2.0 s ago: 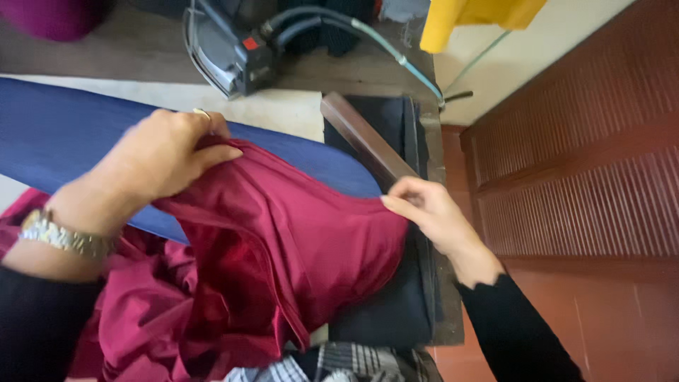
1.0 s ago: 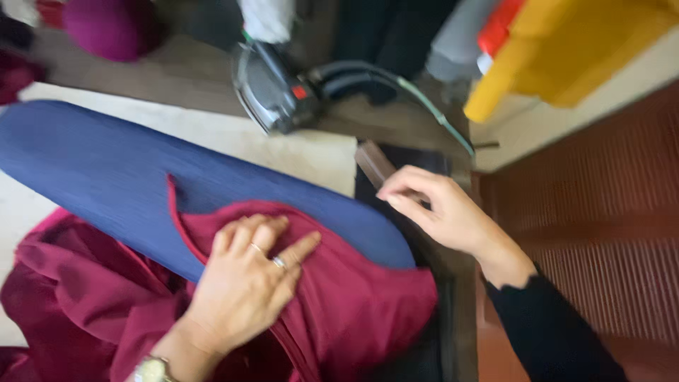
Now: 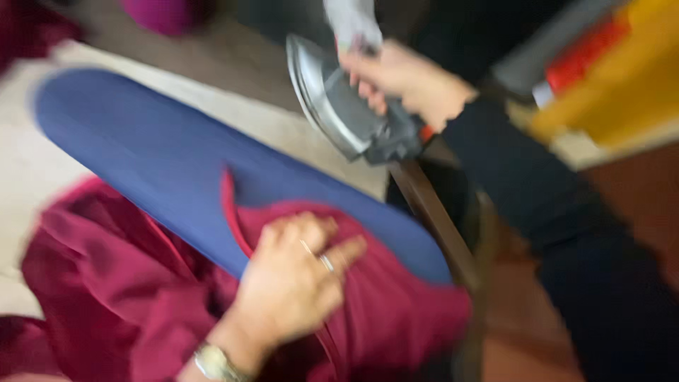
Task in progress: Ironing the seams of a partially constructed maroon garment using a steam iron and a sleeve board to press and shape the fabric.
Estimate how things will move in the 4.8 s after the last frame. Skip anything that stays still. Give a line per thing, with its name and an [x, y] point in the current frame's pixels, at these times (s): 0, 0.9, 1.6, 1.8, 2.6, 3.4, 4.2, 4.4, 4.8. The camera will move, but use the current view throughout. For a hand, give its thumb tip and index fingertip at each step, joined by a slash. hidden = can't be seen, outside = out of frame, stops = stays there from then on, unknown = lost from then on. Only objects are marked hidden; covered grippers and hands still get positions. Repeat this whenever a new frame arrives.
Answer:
maroon garment: [217, 302] [281, 315] [287, 313] [287, 314] [285, 318] [242, 315] [223, 325] [234, 319] [247, 319]
steam iron with red knob: [355, 106] [529, 258] [507, 251] [516, 253] [547, 256] [482, 253] [442, 252] [428, 246] [444, 255]
left hand: [340, 279]/[363, 245] [331, 267]/[361, 241] [333, 269]/[362, 235] [336, 276]/[376, 244] [337, 287]/[373, 251] [323, 280]/[345, 239] [287, 266]/[314, 227] [228, 218]/[182, 202] [295, 230]/[292, 213]
right hand: [339, 58]/[356, 86] [536, 316]/[573, 274] [511, 313]/[551, 268] [520, 314]/[557, 270] [556, 312]/[600, 269] [471, 293]/[516, 270] [435, 266]/[455, 260] [427, 259]/[447, 253] [452, 266]/[477, 266]

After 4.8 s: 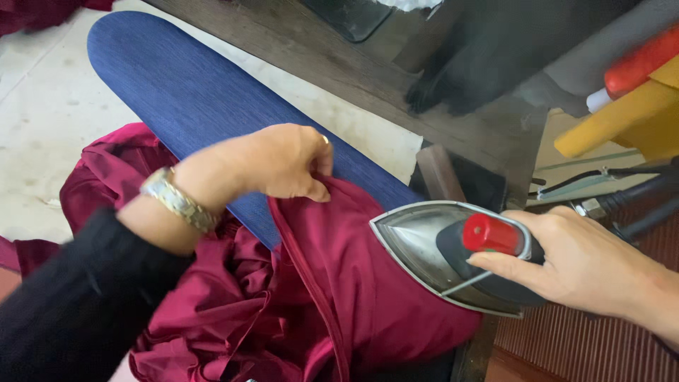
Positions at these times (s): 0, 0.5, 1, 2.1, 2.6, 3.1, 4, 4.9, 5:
maroon garment: [265, 281] [272, 281] [272, 276] [247, 269] [249, 267] [229, 262] [229, 265] [236, 270] [236, 269]
steam iron with red knob: [467, 255] [467, 256] [466, 254] [438, 208] [426, 189] [397, 173] [411, 183] [413, 186] [418, 187]
left hand: [323, 205]/[322, 189] [317, 199]/[298, 193] [329, 176]/[299, 172] [292, 176]/[281, 175] [292, 179]/[285, 166] [282, 195]/[263, 216] [251, 194]/[266, 155] [280, 188]/[255, 168] [273, 191]/[254, 174]
right hand: [475, 265]/[501, 269] [480, 267]/[500, 271] [479, 262]/[497, 265] [440, 214]/[470, 221] [430, 198]/[465, 198] [395, 184]/[425, 178] [409, 195]/[428, 190] [414, 195]/[433, 192] [419, 195]/[441, 193]

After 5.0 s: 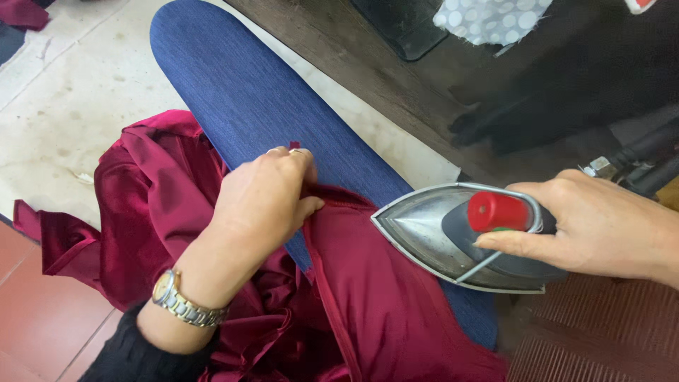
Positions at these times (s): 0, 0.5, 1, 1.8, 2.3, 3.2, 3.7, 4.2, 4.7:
maroon garment: [271, 286] [257, 259] [236, 261] [244, 291] [240, 299] [258, 318] [262, 320] [286, 350] outside
steam iron with red knob: [472, 233] [485, 158] [401, 135] stops
left hand: [320, 211]/[305, 190] [328, 217]/[310, 181] [313, 220]/[311, 185] [313, 234]/[312, 194] [318, 252]/[320, 206] [364, 275]/[351, 270] [356, 327]/[357, 254] [389, 306]/[361, 318] outside
right hand: [481, 248]/[502, 248] [466, 112]/[517, 151] [374, 97]/[401, 123] [345, 231]/[330, 229] [340, 238]/[335, 243] [377, 263]/[385, 257] [386, 296]/[397, 292] [407, 307]/[415, 299] outside

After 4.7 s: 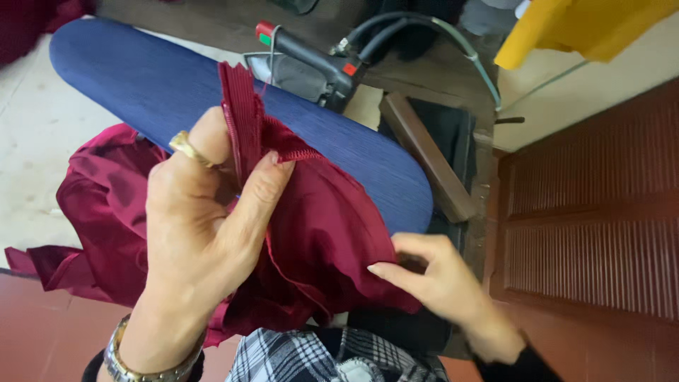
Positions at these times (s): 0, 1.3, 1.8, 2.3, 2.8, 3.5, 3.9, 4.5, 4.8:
maroon garment: [239, 239] [220, 227] [209, 225] [197, 212] [224, 224] [213, 217] [200, 209] [190, 209] [185, 209]
left hand: [286, 153]/[281, 158] [301, 158]/[300, 151] [316, 184]/[296, 175] [280, 222]/[258, 213] [307, 167]/[297, 161] [290, 160]/[265, 144] [272, 157]/[267, 159] [252, 203]/[270, 169] [257, 191]/[270, 178]
right hand: [371, 273]/[376, 276] [330, 197]/[331, 188] [326, 209]/[338, 204] [340, 224]/[338, 225] [348, 204]/[356, 194] [326, 214]/[306, 179] [308, 169]/[285, 158] [299, 163]/[273, 158] [298, 162]/[273, 153]

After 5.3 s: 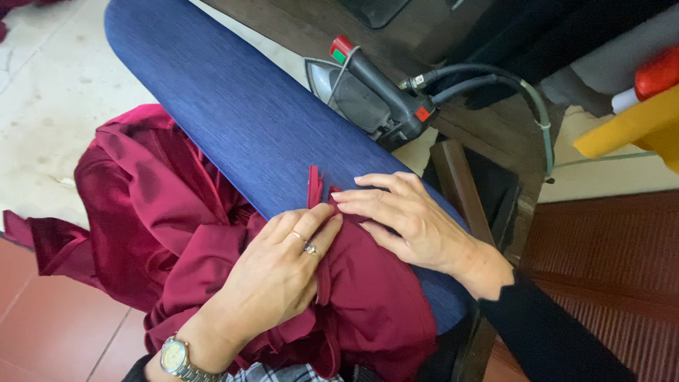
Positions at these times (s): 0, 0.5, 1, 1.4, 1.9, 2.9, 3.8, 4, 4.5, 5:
maroon garment: [233, 260] [233, 248] [230, 238] [216, 227] [217, 245] [210, 249] [222, 247] [221, 247] [203, 233] [225, 244]
steam iron with red knob: [368, 98] [368, 98] [368, 98] [368, 98] [374, 101] [431, 232] [443, 245] [472, 225] [380, 99] [371, 97]
left hand: [313, 279]/[340, 221] [322, 262]/[340, 236] [326, 263]/[339, 249] [327, 257]/[336, 251] [321, 261]/[337, 254] [316, 259]/[330, 250] [317, 266]/[324, 256] [320, 269]/[325, 255] [312, 267]/[319, 260] [305, 264]/[322, 254]
right hand: [362, 226]/[340, 208] [364, 226]/[342, 207] [365, 229]/[344, 211] [394, 101]/[389, 81] [351, 71]/[361, 88] [428, 248]/[444, 234] [446, 258]/[457, 252] [473, 216]/[488, 232] [349, 63]/[390, 88] [396, 95]/[400, 81]

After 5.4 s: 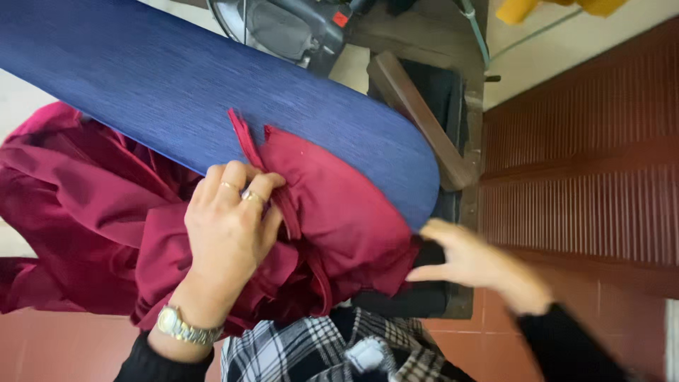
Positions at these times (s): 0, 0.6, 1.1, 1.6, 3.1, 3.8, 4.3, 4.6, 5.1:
maroon garment: [202, 228] [166, 251] [212, 224] [209, 238] [123, 245] [112, 242] [104, 251] [81, 256] [76, 258]
left hand: [272, 198]/[276, 186] outside [165, 146]/[163, 129] [182, 140]/[183, 112] outside [4, 222]/outside outside outside [30, 212]/[27, 201]
right hand: [410, 283]/[395, 242] [447, 237]/[465, 237] [391, 203]/[397, 195] [397, 230]/[395, 225] [211, 320]/[217, 306] [226, 287]/[225, 253] [216, 307]/[217, 305] [170, 272]/[168, 269] [175, 306]/[179, 308]

